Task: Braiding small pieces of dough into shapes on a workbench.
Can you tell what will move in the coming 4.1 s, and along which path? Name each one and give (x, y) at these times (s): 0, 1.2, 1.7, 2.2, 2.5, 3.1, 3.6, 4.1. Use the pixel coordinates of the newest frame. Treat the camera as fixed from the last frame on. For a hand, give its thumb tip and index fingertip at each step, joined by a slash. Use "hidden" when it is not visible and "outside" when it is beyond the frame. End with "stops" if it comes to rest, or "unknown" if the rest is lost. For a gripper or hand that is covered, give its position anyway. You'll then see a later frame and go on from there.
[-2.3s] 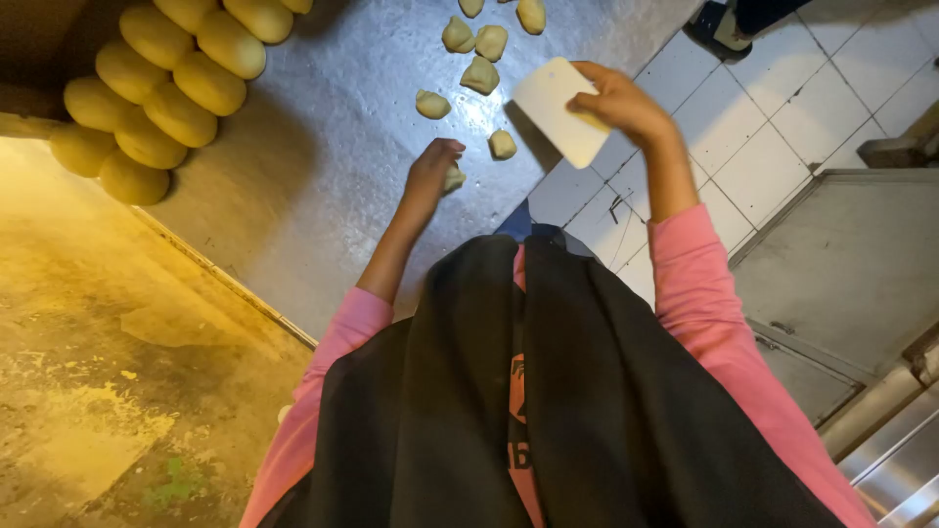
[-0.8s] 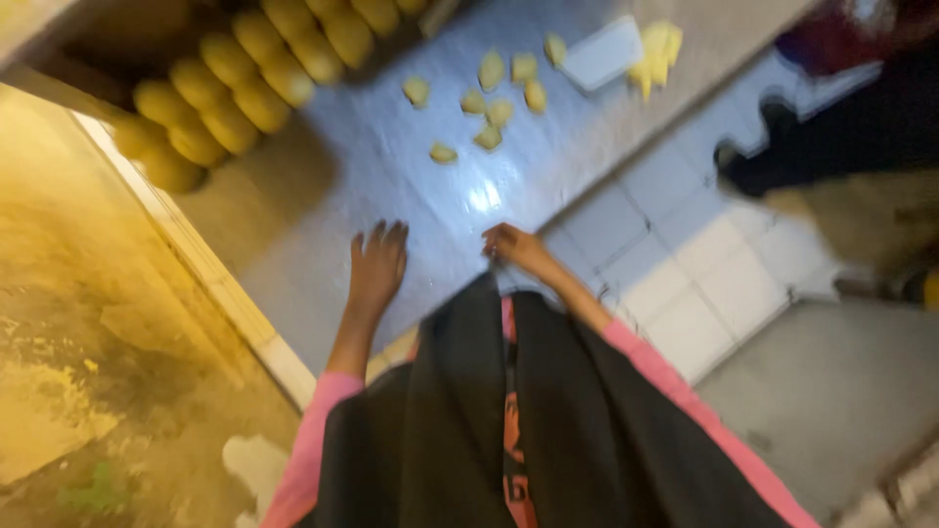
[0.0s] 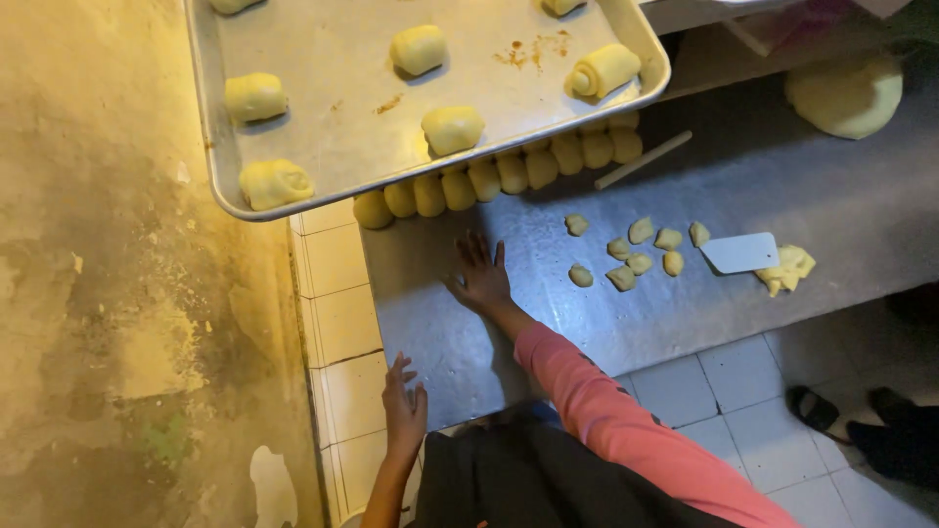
small dough piece: hidden (488, 329) (491, 322) (495, 316) (488, 319) (433, 327) (434, 323) hidden
small dough piece: (581, 276) (581, 276) (581, 276) (581, 276) (581, 276) (581, 276) (550, 246) hidden
left hand: (417, 385)/(400, 351) (514, 360)/(505, 322) (497, 311)/(488, 278) (478, 354)/(487, 327) (468, 329)/(465, 322) (437, 368)/(433, 362) (432, 380)/(429, 356) (461, 353)/(447, 317)
right hand: (443, 278)/(455, 239) (484, 373)/(485, 329) (478, 340)/(489, 288) (526, 335)/(525, 306) (524, 301)/(518, 295) (456, 308)/(440, 288) (551, 250)/(545, 240) (477, 333)/(487, 297)

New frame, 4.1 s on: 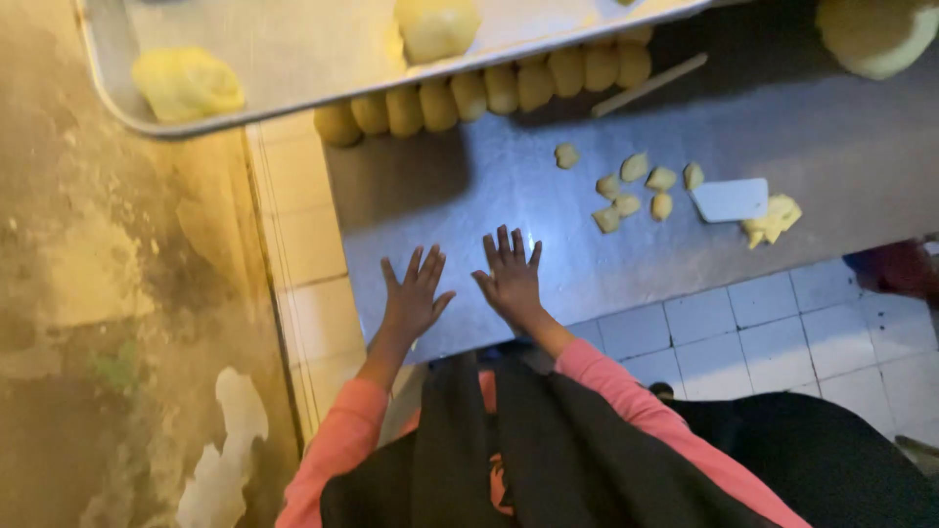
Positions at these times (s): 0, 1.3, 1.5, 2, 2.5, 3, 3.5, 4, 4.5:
small dough piece: hidden hidden (514, 282) (487, 261) (469, 270) stops
small dough piece: (606, 219) (606, 219) (606, 219) (606, 219) (606, 219) (622, 208) (585, 225) (551, 241) hidden
left hand: (455, 292)/(441, 253) (505, 301)/(509, 264) (496, 321)/(506, 285) (464, 240)/(469, 234) (464, 228)/(441, 204) (446, 225)/(404, 194) (440, 251)/(414, 234) (569, 278)/(560, 240) (557, 213)/(545, 175)
right hand: (474, 272)/(488, 234) (493, 318)/(511, 275) (518, 311)/(523, 280) (519, 273)/(520, 270) (479, 296)/(486, 286) (611, 213)/(609, 202) (494, 212)/(501, 173) (529, 281)/(529, 239) (524, 240)/(535, 186)

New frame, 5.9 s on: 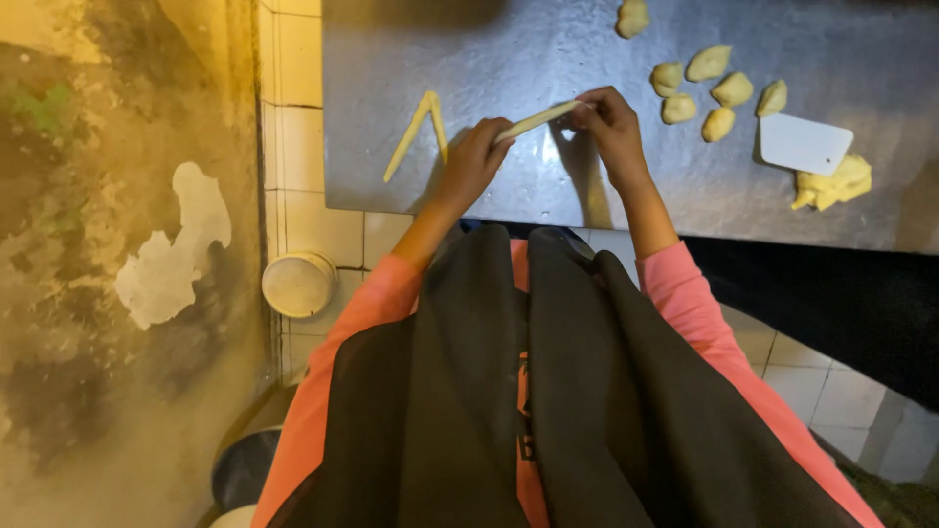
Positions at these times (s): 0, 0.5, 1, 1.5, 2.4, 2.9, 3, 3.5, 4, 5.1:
small dough piece: (406, 138) (406, 138) (415, 150) (403, 110) hidden hidden hidden hidden hidden hidden
small dough piece: (538, 119) (424, 152) (443, 161) (438, 167) hidden hidden hidden hidden hidden hidden
left hand: (515, 145)/(506, 129) (422, 199)/(412, 178) (416, 191)/(405, 169) (391, 101)/(388, 100) (419, 168)/(417, 156) (375, 155)/(370, 128) (358, 145)/(353, 122) (438, 194)/(439, 170) (387, 172)/(374, 154) (405, 191)/(403, 171)
right hand: (584, 102)/(584, 100) (430, 106)/(434, 95) (446, 102)/(482, 84) (489, 136)/(489, 148) (454, 144)/(447, 152) (420, 136)/(412, 138) (400, 158)/(400, 153) (459, 154)/(466, 154) (409, 174)/(413, 166) (418, 187)/(420, 180)

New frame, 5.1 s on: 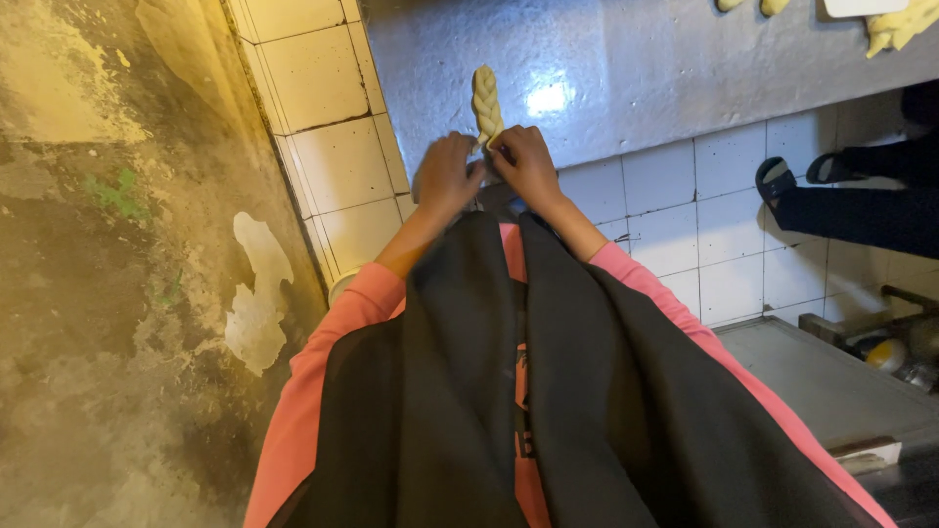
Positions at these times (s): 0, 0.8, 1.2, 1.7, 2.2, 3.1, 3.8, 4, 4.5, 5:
braided dough: (487, 109) (497, 103) (502, 100) (501, 95) (505, 98) (517, 118) (515, 148) (528, 149) stops
small dough piece: (735, 9) (735, 9) (735, 9) (735, 9) (735, 9) (735, 9) (735, 9) (722, 46) (675, 133) hidden
left hand: (481, 163)/(475, 144) (498, 160)/(504, 146) (492, 159)/(493, 147) (496, 149)/(495, 145) (487, 171)/(499, 149) (496, 178)/(500, 159) (484, 187)/(455, 115) (485, 198)/(445, 135) (563, 156)/(544, 107) (558, 167)/(530, 126)
right hand: (494, 155)/(494, 147) (522, 142)/(531, 142) (506, 151)/(513, 146) (507, 171)/(499, 149) (515, 150)/(521, 148) (551, 168)/(540, 156) (643, 131)/(643, 118) (682, 78)/(724, 37) (668, 145)/(656, 128) (570, 88)/(591, 23)

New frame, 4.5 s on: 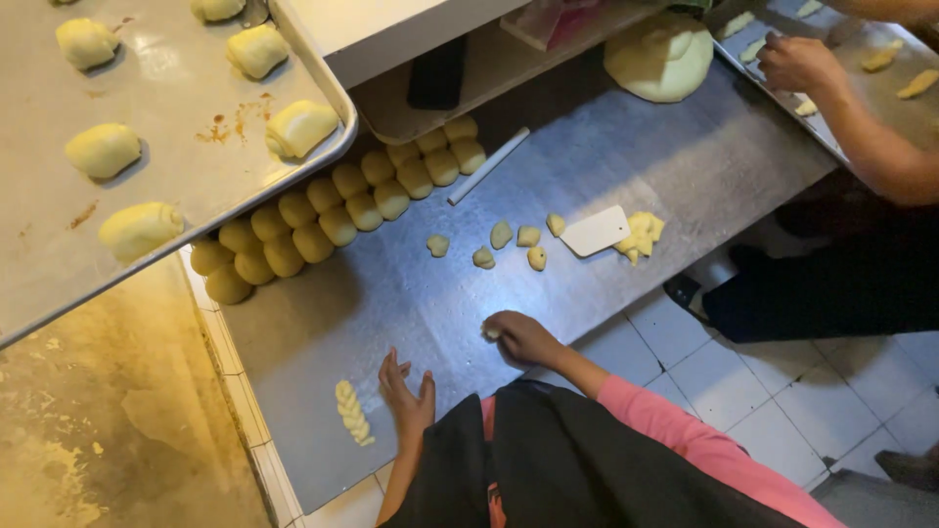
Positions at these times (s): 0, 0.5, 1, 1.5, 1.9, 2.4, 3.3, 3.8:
small dough piece: (491, 330) hidden hidden hidden hidden hidden (488, 348) (428, 362)
left hand: (426, 377)/(389, 352) (429, 385)/(393, 366) (492, 351)/(476, 321) (484, 301)/(470, 267) (491, 367)/(480, 324) (479, 303)/(463, 279) (459, 371)/(457, 350) (431, 394)/(424, 390)
right hand: (504, 334)/(487, 327) (410, 330)/(404, 289) (465, 386)/(452, 344) (450, 341)/(446, 281) (485, 376)/(481, 329) (482, 297)/(488, 265) (515, 344)/(513, 336) (425, 335)/(420, 331)

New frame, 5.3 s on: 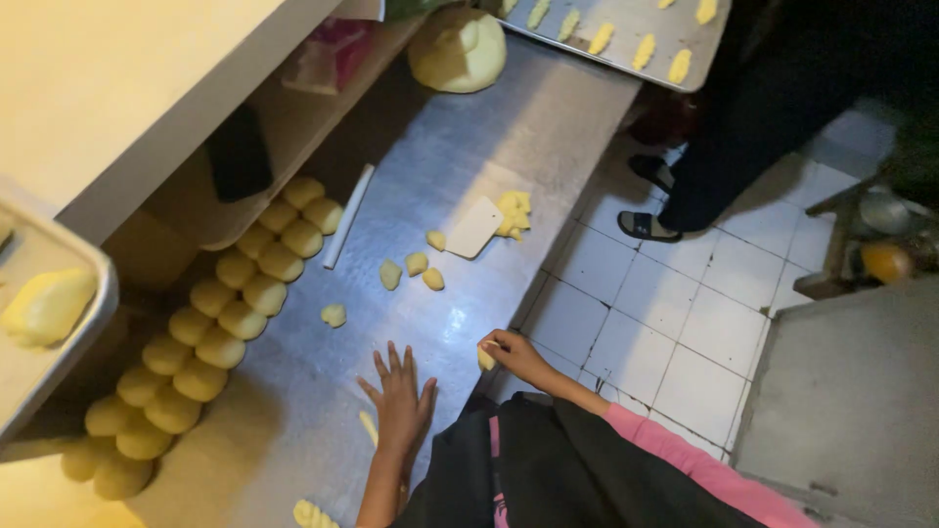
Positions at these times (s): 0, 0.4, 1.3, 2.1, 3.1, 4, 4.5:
small dough piece: (486, 356) (527, 394) (571, 435) (575, 446) (467, 327) (456, 298) hidden
left hand: (431, 379)/(403, 348) (523, 411)/(520, 353) (567, 450)/(567, 427) (573, 448)/(561, 420) (450, 388)/(432, 364) (496, 310)/(464, 289) (462, 290)/(429, 270)
right hand: (483, 345)/(480, 350) (518, 396)/(511, 402) (553, 432)/(544, 430) (566, 431)/(550, 447) (474, 346)/(461, 308) (482, 353)/(445, 319) (458, 333)/(423, 290)

